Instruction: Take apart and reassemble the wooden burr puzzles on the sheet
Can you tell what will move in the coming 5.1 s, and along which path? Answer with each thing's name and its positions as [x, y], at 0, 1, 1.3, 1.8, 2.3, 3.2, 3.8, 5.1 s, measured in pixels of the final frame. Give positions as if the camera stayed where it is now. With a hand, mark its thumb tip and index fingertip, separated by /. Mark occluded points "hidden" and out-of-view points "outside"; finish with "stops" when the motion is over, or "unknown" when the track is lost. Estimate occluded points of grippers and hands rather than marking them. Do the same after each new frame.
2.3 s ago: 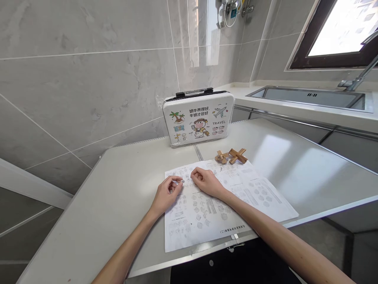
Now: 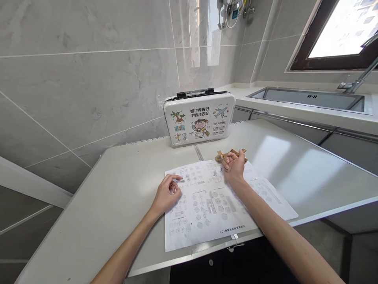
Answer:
flat-slat wooden cross puzzle: [239, 154] [247, 149] [221, 147] [189, 180] [187, 187] [185, 186] [184, 185] [182, 188]
left hand: [178, 189]/[183, 182] [179, 192]/[183, 181] [182, 188]/[183, 181] [190, 196]/[181, 170] [193, 205]/[186, 173] [191, 200]/[184, 174] [190, 198]/[183, 176] [187, 195]/[181, 174]
right hand: [240, 149]/[231, 156] [240, 146]/[234, 153] [216, 152]/[211, 164] [194, 184]/[203, 194] [196, 189]/[205, 199] [191, 184]/[201, 196] [189, 179]/[192, 183] [191, 182]/[191, 183]

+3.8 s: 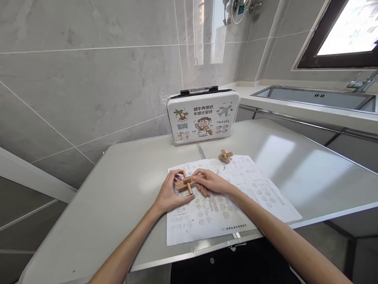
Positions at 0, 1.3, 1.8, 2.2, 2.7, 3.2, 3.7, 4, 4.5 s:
flat-slat wooden cross puzzle: [187, 183] [185, 185] [183, 180] [182, 177] [180, 176] [179, 176] [182, 178] stops
slotted wooden slat: hidden hidden [188, 177] [194, 166] [192, 172] [192, 174] [195, 174] stops
left hand: [192, 196]/[185, 173] [189, 193]/[184, 172] [187, 190]/[181, 170] [188, 187]/[178, 168] [183, 184]/[182, 169] [178, 181]/[182, 168] [181, 184]/[185, 171] stops
right hand: [192, 177]/[194, 181] [194, 180]/[193, 181] [198, 171]/[195, 175] [200, 163]/[201, 167] [200, 168]/[199, 171] [195, 173]/[196, 175] [196, 175]/[195, 174] [196, 174]/[195, 174] [195, 181]/[187, 171]

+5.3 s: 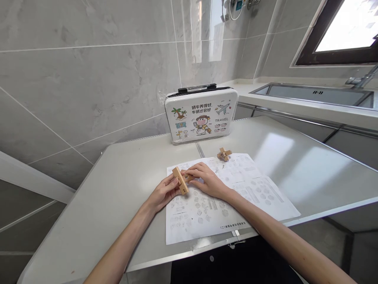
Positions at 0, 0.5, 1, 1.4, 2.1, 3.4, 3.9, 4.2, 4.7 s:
flat-slat wooden cross puzzle: [181, 181] [177, 179] [174, 176] [186, 182] [190, 184] [177, 171] [172, 169] stops
slotted wooden slat: hidden [188, 176] [193, 165] [192, 166] [188, 174] hidden hidden hidden hidden
chunky wooden burr puzzle: [224, 155] [224, 155] [224, 155] [224, 155] [224, 155] [224, 155] [222, 155] [222, 155] [197, 158]
left hand: [179, 179]/[185, 174] [176, 177]/[182, 173] [175, 171]/[181, 174] [186, 181]/[188, 180] [190, 188]/[187, 187] [183, 181]/[182, 172] [183, 183]/[185, 182] [183, 183]/[185, 183] [183, 180]/[184, 178]
right hand: [190, 181]/[182, 173] [190, 180]/[183, 174] [199, 167]/[193, 166] [199, 166]/[195, 167] [196, 171]/[191, 172] [199, 167]/[197, 167] [211, 157]/[220, 151] [212, 156]/[220, 150] [199, 160]/[199, 162]

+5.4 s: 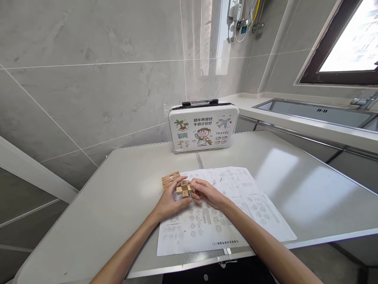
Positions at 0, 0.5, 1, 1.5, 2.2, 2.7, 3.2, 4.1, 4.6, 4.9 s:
chunky wooden burr puzzle: [185, 189] [189, 181] [188, 180] [193, 181] [198, 181] [201, 185] [203, 183] [200, 183] stops
left hand: [192, 198]/[187, 177] [196, 187]/[189, 171] [195, 187]/[187, 170] [200, 189]/[194, 175] [199, 179]/[201, 178] [200, 182]/[202, 181] [195, 179]/[200, 179] [208, 193]/[198, 177] stops
right hand: [192, 183]/[195, 190] [197, 174]/[196, 182] [195, 175]/[194, 178] [201, 181]/[198, 180] [205, 181]/[207, 184] [200, 196]/[201, 170] [203, 191]/[204, 175] [204, 188]/[207, 176] [206, 182]/[203, 179] [207, 181]/[203, 180]

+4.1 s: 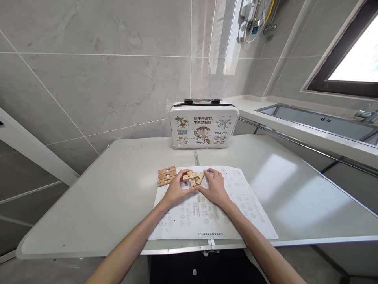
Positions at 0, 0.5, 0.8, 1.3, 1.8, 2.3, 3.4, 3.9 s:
chunky wooden burr puzzle: [193, 178] [191, 180] [191, 179] [198, 179] [196, 179] [193, 182] [190, 188] [167, 194]
left hand: [199, 188]/[192, 173] [199, 190]/[194, 173] [199, 189]/[193, 173] [196, 191]/[193, 176] [198, 193]/[195, 179] [198, 193]/[195, 175] [198, 198]/[196, 178] [173, 202]/[173, 184]
right hand: [197, 184]/[201, 173] [199, 178]/[197, 175] [199, 177]/[197, 176] [211, 169]/[207, 172] [206, 171]/[203, 173] [200, 177]/[196, 177] stops

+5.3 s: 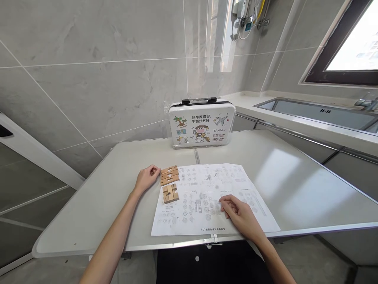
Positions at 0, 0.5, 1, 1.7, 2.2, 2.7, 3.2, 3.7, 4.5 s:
flat-slat wooden cross puzzle: [169, 175] [169, 175] [169, 175] [169, 175] [169, 175] [169, 175] [171, 174] [175, 174] [216, 188]
left hand: [160, 169]/[159, 173] [161, 170]/[160, 173] [161, 170]/[159, 173] [161, 171]/[160, 174] [161, 171]/[159, 173] [161, 170]/[160, 171] [171, 177]/[169, 171] [172, 177]/[172, 172] [209, 195]/[207, 188]

